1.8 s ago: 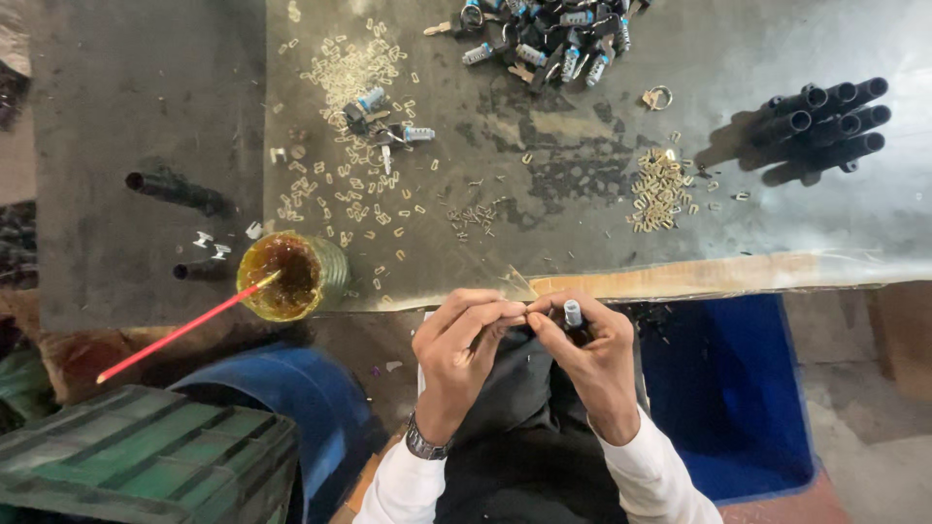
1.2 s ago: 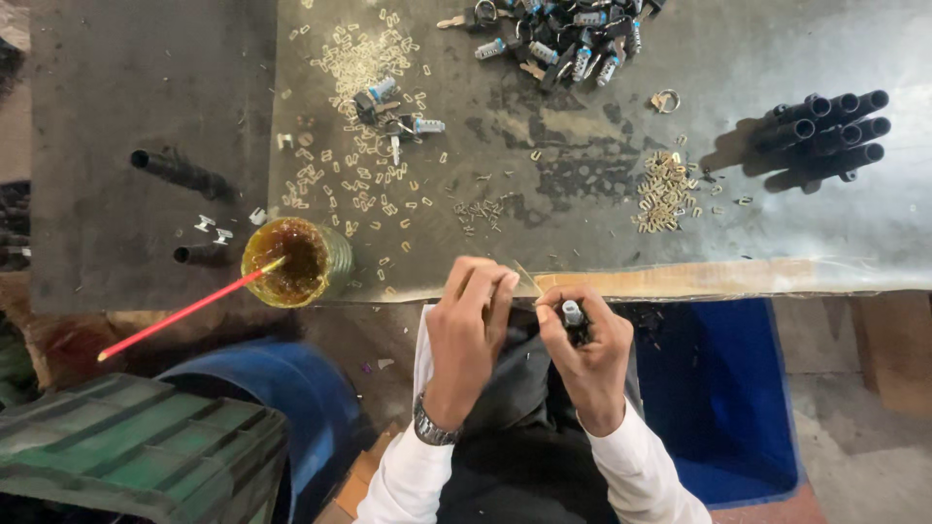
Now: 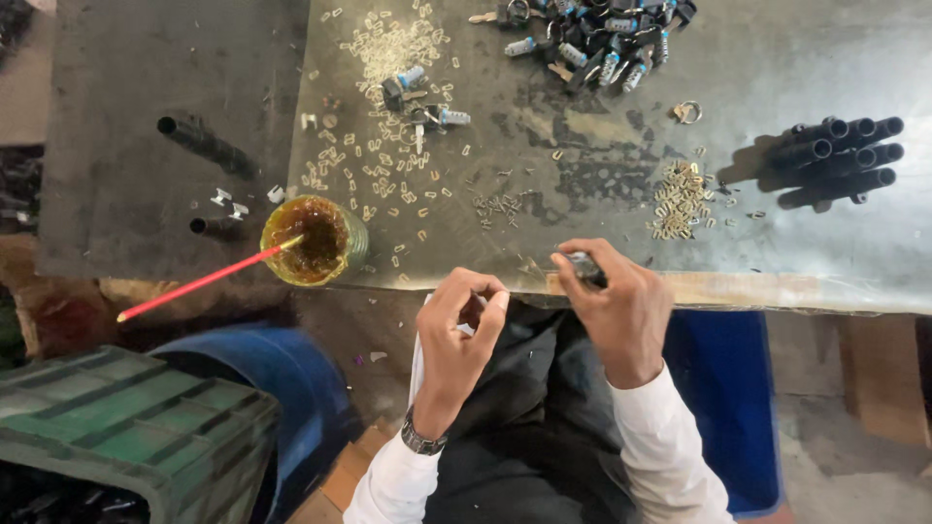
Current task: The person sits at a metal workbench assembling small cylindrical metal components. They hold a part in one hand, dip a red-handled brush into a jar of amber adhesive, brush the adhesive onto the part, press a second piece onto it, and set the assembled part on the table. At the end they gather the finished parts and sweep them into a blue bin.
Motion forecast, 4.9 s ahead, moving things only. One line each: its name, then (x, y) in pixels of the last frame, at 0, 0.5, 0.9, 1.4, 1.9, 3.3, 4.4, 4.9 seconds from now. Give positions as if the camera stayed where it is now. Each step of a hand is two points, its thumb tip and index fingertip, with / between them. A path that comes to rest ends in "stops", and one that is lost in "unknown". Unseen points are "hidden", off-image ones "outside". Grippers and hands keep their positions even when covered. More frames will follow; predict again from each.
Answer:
red-handled brush: (208, 278) (208, 278) (208, 278) (208, 278) (208, 278) (280, 321) (404, 332) (216, 287)
lock cylinder with black key: (581, 266) (580, 346) (570, 358) (569, 356) (563, 352) (521, 354) (537, 346) hidden
left hand: (498, 293)/(496, 294) (543, 345)/(541, 332) (556, 364)/(552, 353) (559, 360)/(555, 354) (551, 355)/(548, 349) (222, 340)/(241, 328) (340, 333)/(354, 325) (287, 372)/(274, 363)
right hand: (561, 259)/(573, 252) (587, 355)/(577, 336) (572, 374)/(577, 359) (565, 372)/(577, 361) (558, 368)/(572, 358) (529, 367)/(533, 359) (554, 358)/(554, 353) (664, 356)/(680, 346)

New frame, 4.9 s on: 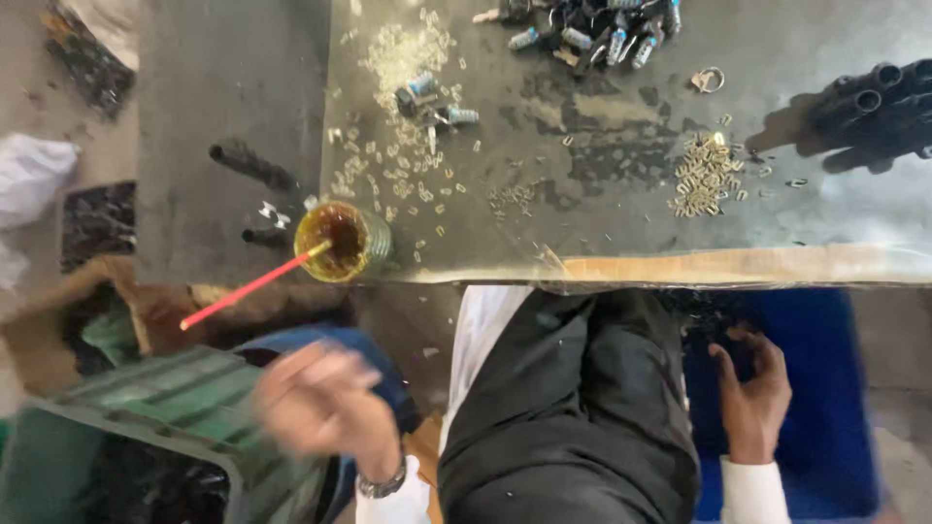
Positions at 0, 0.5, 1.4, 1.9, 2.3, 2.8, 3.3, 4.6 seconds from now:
lock cylinder with black key: (457, 115) (457, 115) (468, 205) (578, 353) (578, 348) (585, 331) (578, 340) (594, 346)
lock cylinder with black key: (418, 87) (418, 87) (461, 184) stops
left hand: (317, 358)/(308, 351) (453, 171)/(451, 121) (475, 215)/(465, 193) (572, 355)/(574, 312) (539, 289)/(534, 261) (555, 332)/(556, 323) (565, 334)/(564, 325) (575, 343)/(574, 331)
right hand: (713, 343)/(731, 331) (618, 347)/(624, 330) (571, 364)/(574, 349) (570, 362)/(565, 331) (574, 362)/(575, 349) (588, 348)/(587, 343) (586, 354)/(580, 356) (594, 367)/(613, 349)

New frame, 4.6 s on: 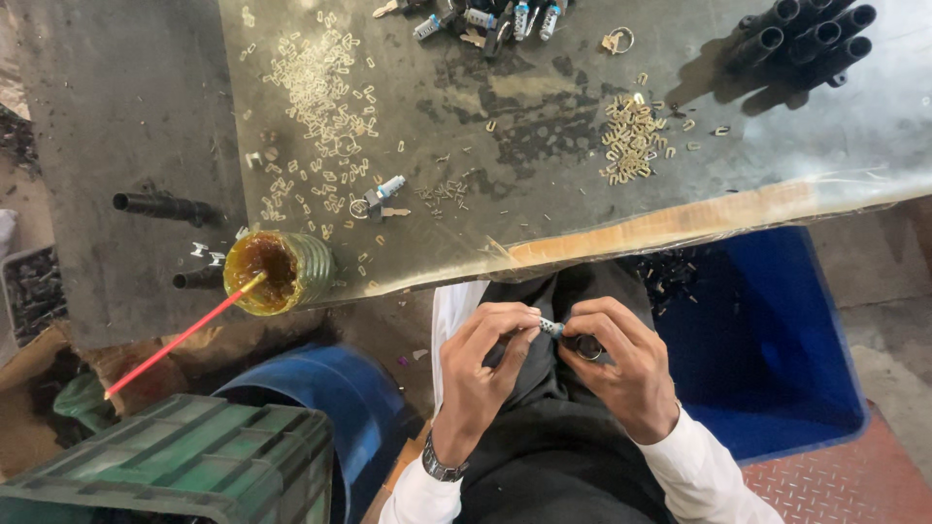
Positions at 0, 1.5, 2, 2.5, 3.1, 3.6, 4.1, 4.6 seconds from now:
red-handled brush: (185, 336) (253, 369) (407, 358) (202, 389) (171, 326) stops
lock cylinder with black key: (553, 329) (524, 344) (524, 340) (563, 327) hidden hidden hidden hidden
lock cylinder with black key: (386, 189) (386, 189) (386, 189) (386, 189) (384, 189) (474, 245) (470, 246) (506, 274)
left hand: (534, 329)/(530, 318) (223, 393)/(235, 380) (380, 358)/(388, 356) (176, 402)/(192, 387) (398, 215)/(373, 186) (428, 257)/(417, 237) (457, 284)/(434, 248) (442, 291)/(441, 280)
right hand: (560, 348)/(573, 328) (530, 352)/(549, 339) (532, 351)/(549, 335) (575, 340)/(589, 323) (617, 327)/(630, 302) (494, 335)/(494, 278) (486, 282)/(482, 243) (509, 286)/(513, 261)

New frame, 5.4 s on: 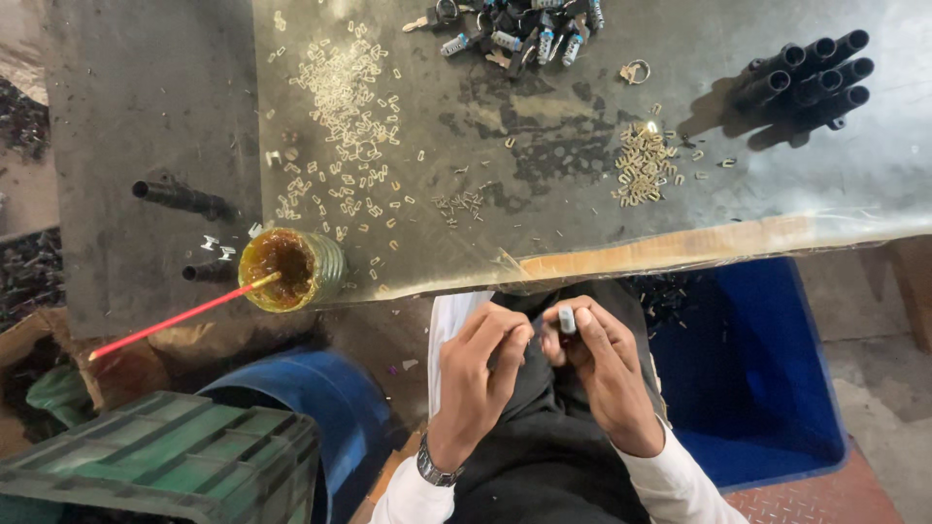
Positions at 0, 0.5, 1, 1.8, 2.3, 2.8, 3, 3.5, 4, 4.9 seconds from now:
red-handled brush: (185, 316) (185, 316) (185, 316) (185, 316) (168, 337) (386, 350) (417, 340) (421, 334) (285, 356) (174, 367)
lock cylinder with black key: (566, 322) (571, 326) (562, 323) (553, 344) (515, 348) (510, 335) (520, 330) (523, 330) (540, 338) hidden
left hand: (526, 328)/(524, 328) (544, 338)/(542, 325) (551, 336)/(548, 325) (479, 344)/(470, 338) (160, 346)/(165, 328) (337, 355)/(357, 343) (373, 342)/(393, 334) (383, 338)/(394, 326) (236, 387)/(253, 369) (474, 273)/(477, 258)
right hand: (579, 311)/(550, 320) (597, 322)/(563, 325) (580, 323)/(562, 334) (562, 346)/(549, 345) (523, 356)/(505, 345) (524, 347)/(500, 329) (535, 344)/(510, 325) (537, 343)/(515, 325) (557, 351)/(537, 335) (633, 321)/(642, 302)

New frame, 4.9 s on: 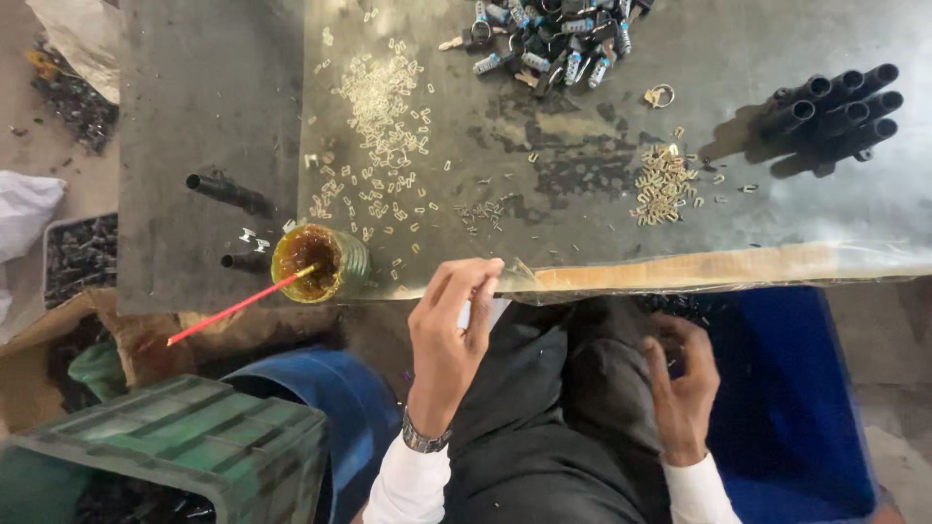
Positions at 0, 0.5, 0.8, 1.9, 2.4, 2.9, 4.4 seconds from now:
large bunch of keyed lock cylinders: (556, 33) (556, 33) (556, 33) (556, 33) (569, 3) (569, 7) outside
left hand: (490, 278)/(494, 264) (565, 283)/(548, 231) outside outside (574, 59)/outside (564, 102)/outside (583, 83)/outside
right hand: (647, 341)/(658, 322) (582, 351)/(584, 329) (563, 362)/(565, 340) (567, 336)/(570, 312) (636, 191)/(633, 86) (618, 78)/outside (662, 18)/outside

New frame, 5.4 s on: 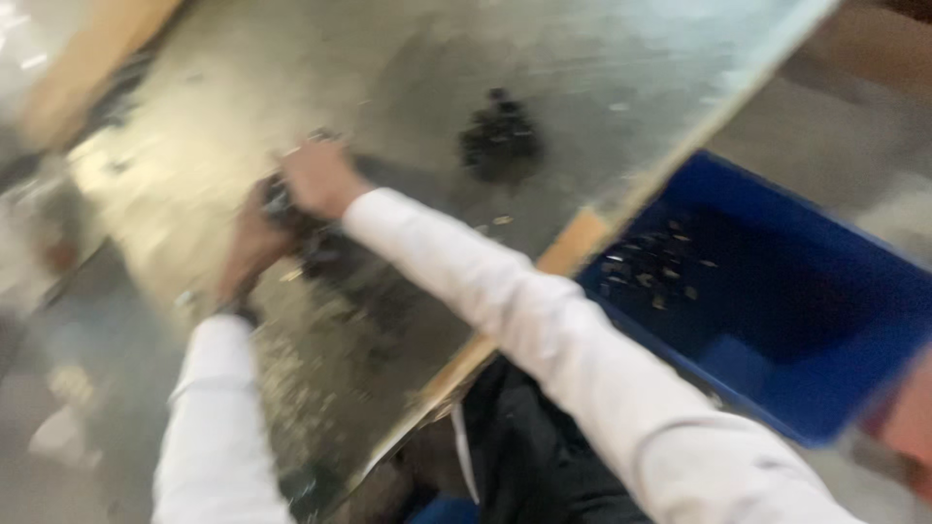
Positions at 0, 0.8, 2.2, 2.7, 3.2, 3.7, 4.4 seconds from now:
large bunch of keyed lock cylinders: (296, 207) (244, 140) (634, 285) stops
small bunch of keyed lock cylinders: (328, 255) (328, 255) (328, 255) (342, 246) (379, 289) (677, 313) hidden
left hand: (322, 214)/(293, 150) (284, 182)/(228, 67) (403, 264)/(355, 180) (377, 234)/(364, 199) (402, 271)/(395, 245) (685, 324)/(678, 261) (575, 147)/(463, 66)
right hand: (260, 171)/(246, 149) (251, 202)/(157, 98) (624, 325)/(619, 297) (629, 347)/(623, 321) (627, 340)/(624, 316) (656, 361)/(667, 328) (619, 142)/(624, 119)

